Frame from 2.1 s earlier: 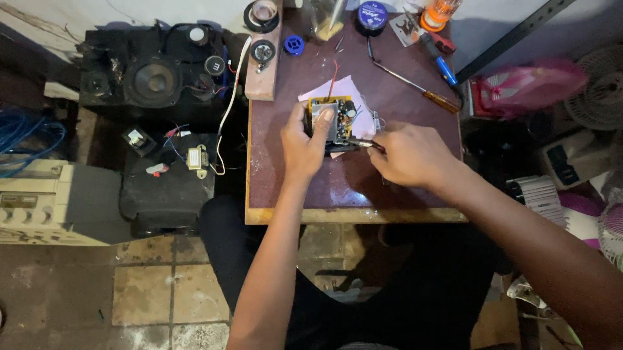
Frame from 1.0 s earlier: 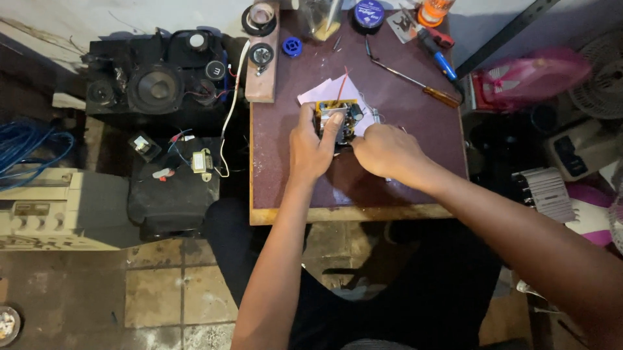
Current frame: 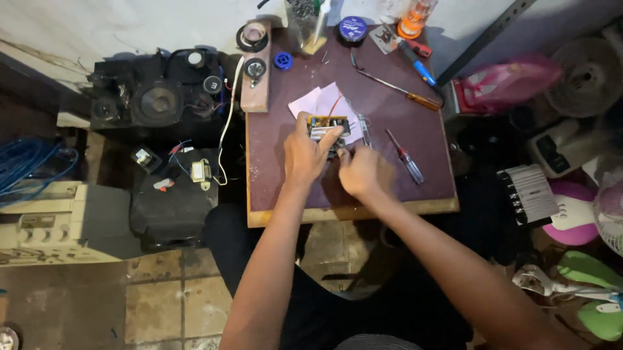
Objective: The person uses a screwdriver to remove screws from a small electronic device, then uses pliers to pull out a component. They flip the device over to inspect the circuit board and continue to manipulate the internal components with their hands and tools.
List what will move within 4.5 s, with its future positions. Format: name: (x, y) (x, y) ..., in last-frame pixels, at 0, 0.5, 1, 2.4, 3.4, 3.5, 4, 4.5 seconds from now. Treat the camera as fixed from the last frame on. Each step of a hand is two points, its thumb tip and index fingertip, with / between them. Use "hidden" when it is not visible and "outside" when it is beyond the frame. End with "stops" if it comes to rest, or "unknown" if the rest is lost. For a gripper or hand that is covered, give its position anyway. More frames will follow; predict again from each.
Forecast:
circuit board module with metal heatsink: (328, 132) (328, 134) (328, 134) (324, 131) (319, 127) (318, 130) (309, 126) (322, 136)
dark-handled pliers: (341, 151) (339, 152) (339, 152) (340, 147) (351, 166) (355, 178) stops
left hand: (338, 129)/(314, 124) (340, 131)/(315, 126) (342, 129)/(315, 125) (337, 123)/(312, 124) (314, 114)/(299, 114) (308, 115)/(299, 113) (287, 116)/(295, 119) (321, 126)/(314, 124)
right hand: (342, 153)/(351, 160) (341, 157)/(353, 164) (340, 157)/(351, 166) (340, 153)/(348, 159) (347, 165)/(355, 178) (356, 167)/(358, 176) (349, 179)/(354, 182) (349, 176)/(352, 186)

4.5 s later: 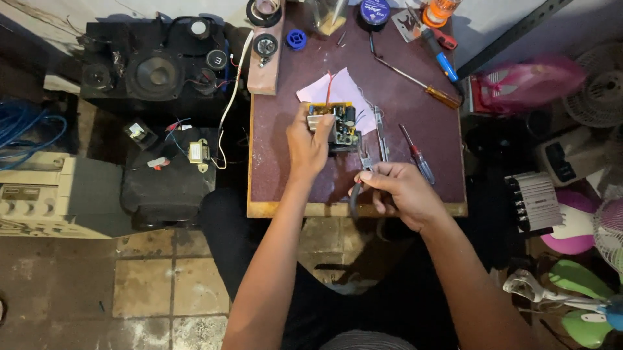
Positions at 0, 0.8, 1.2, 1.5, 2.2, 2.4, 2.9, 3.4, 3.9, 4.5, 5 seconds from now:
circuit board module with metal heatsink: (332, 126) (341, 131) (342, 131) (343, 129) (347, 129) (346, 129) (341, 125) (339, 125) (337, 124) stops
dark-handled pliers: (363, 173) (357, 170) (357, 170) (356, 169) (357, 163) (358, 162) (360, 158) (350, 157) stops
left hand: (332, 116)/(325, 112) (346, 124)/(329, 121) (348, 123)/(329, 122) (348, 122)/(329, 121) (357, 127)/(334, 122) (356, 124)/(334, 120) (350, 115)/(326, 111) (345, 114)/(322, 107) stops
right hand: (359, 173)/(361, 184) (355, 160)/(363, 171) (357, 161)/(361, 171) (359, 163)/(355, 169) (356, 151)/(360, 163) (358, 152)/(362, 160) (358, 151)/(362, 158) (350, 146)/(352, 163) (342, 163)/(356, 171) (342, 162)/(353, 168) (341, 156)/(353, 163)

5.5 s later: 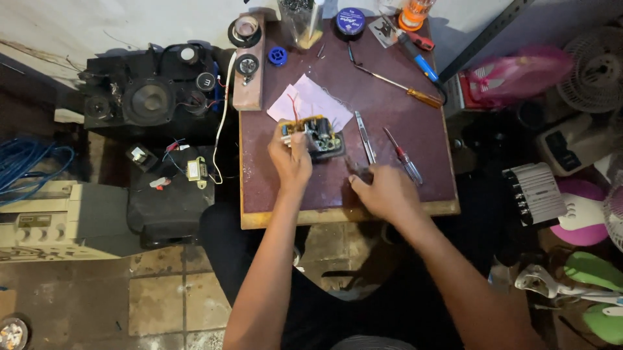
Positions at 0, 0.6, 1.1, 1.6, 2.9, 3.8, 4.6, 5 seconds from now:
circuit board module with metal heatsink: (311, 138) (322, 157) (329, 146) (331, 156) (335, 149) (333, 160) (321, 161) (318, 163)
dark-handled pliers: (357, 171) (354, 182) (351, 194) (351, 194) (351, 194) (351, 194) (351, 194) hidden
left hand: (300, 132)/(303, 135) (280, 177)/(313, 146) (287, 155)/(318, 145) (284, 169)/(320, 149) (292, 154)/(321, 158) (280, 177)/(323, 150) (251, 149)/(316, 141) (250, 148)/(320, 141)
right hand: (349, 181)/(366, 187) (347, 182)/(364, 173) (368, 158)/(365, 164) (371, 165)/(369, 171) (380, 164)/(377, 173) (380, 171)/(380, 174) (359, 185)/(365, 199) (348, 190)/(363, 204)

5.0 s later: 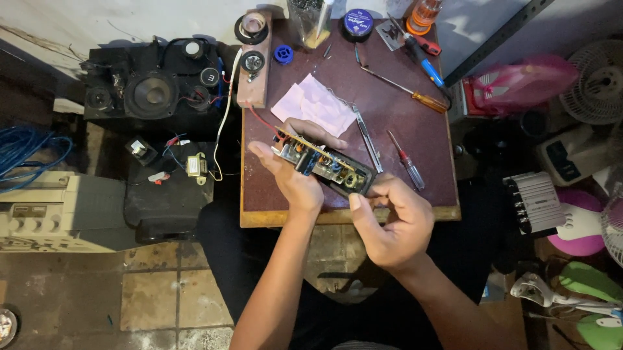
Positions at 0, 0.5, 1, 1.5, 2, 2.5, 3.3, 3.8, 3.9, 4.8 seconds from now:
circuit board module with metal heatsink: (323, 162) (341, 152) (337, 152) (341, 149) (332, 160) (334, 180) (343, 163) (361, 173) (364, 175) (370, 187)
left hand: (255, 145)/(326, 141) (306, 106)/(312, 101) (292, 123)/(347, 112) (302, 128)/(352, 121) (275, 145)/(344, 127) (261, 174)/(316, 127) (338, 175)/(324, 145) (361, 245)/(385, 202) (371, 239)/(391, 201) (335, 188)/(347, 127)
right hand: (353, 191)/(367, 206) (383, 156)/(380, 165) (377, 150)/(375, 166) (339, 193)/(366, 129) (324, 198)/(369, 132) (325, 215)/(380, 140) (337, 224)/(382, 132) (357, 238)/(391, 128) (363, 244)/(395, 132) (369, 228)/(403, 157)

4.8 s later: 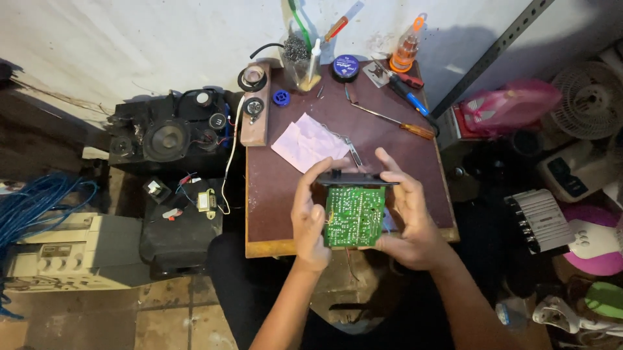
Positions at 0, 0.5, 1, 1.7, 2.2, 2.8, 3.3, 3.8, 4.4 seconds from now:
circuit board module with metal heatsink: (355, 209) (353, 197) (338, 177) (322, 195) (299, 175) (302, 173) (306, 177) (309, 178) (313, 176)
dark-handled pliers: hidden hidden (361, 204) (349, 202) (343, 201) (344, 204) (339, 201) (334, 196) (332, 187)
left hand: (319, 211)/(332, 157) (325, 196)/(313, 154) (293, 207)/(297, 170) (331, 229)/(337, 174) (312, 175)/(306, 163) (324, 164)/(314, 166) (328, 175)/(320, 170) (329, 179)/(322, 169) (330, 174)/(325, 166)
right hand: (361, 248)/(385, 180) (354, 226)/(387, 171) (327, 213)/(375, 159) (331, 176)/(332, 193) (343, 232)/(354, 199) (341, 218)/(348, 204) (340, 198)/(341, 199) (327, 193)/(336, 199) (326, 189)/(332, 195)

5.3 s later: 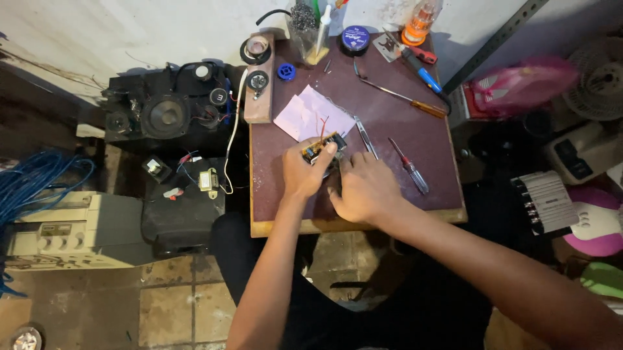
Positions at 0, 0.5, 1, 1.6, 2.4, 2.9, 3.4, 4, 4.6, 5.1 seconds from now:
circuit board module with metal heatsink: (323, 152) (322, 150) (323, 152) (326, 152) (322, 138) (320, 130) stops
dark-handled pliers: (334, 175) (333, 175) (332, 170) (335, 168) (333, 155) (329, 144) (330, 146) (341, 159) (357, 165) (353, 163)
left hand: (336, 147)/(332, 143) (328, 142)/(325, 149) (332, 144)/(327, 147) (336, 147)/(330, 149) (327, 125)/(314, 137) (309, 118)/(305, 134) (310, 118)/(304, 134) (318, 117)/(310, 134) (307, 108)/(311, 132) (310, 109)/(311, 130)
right hand: (333, 191)/(347, 168) (329, 182)/(344, 165) (314, 186)/(341, 177) (329, 176)/(341, 179) (324, 159)/(342, 166) (321, 151)/(341, 158) (323, 151)/(341, 162) (329, 152)/(344, 159) (350, 162)/(356, 175) (337, 159)/(349, 171)

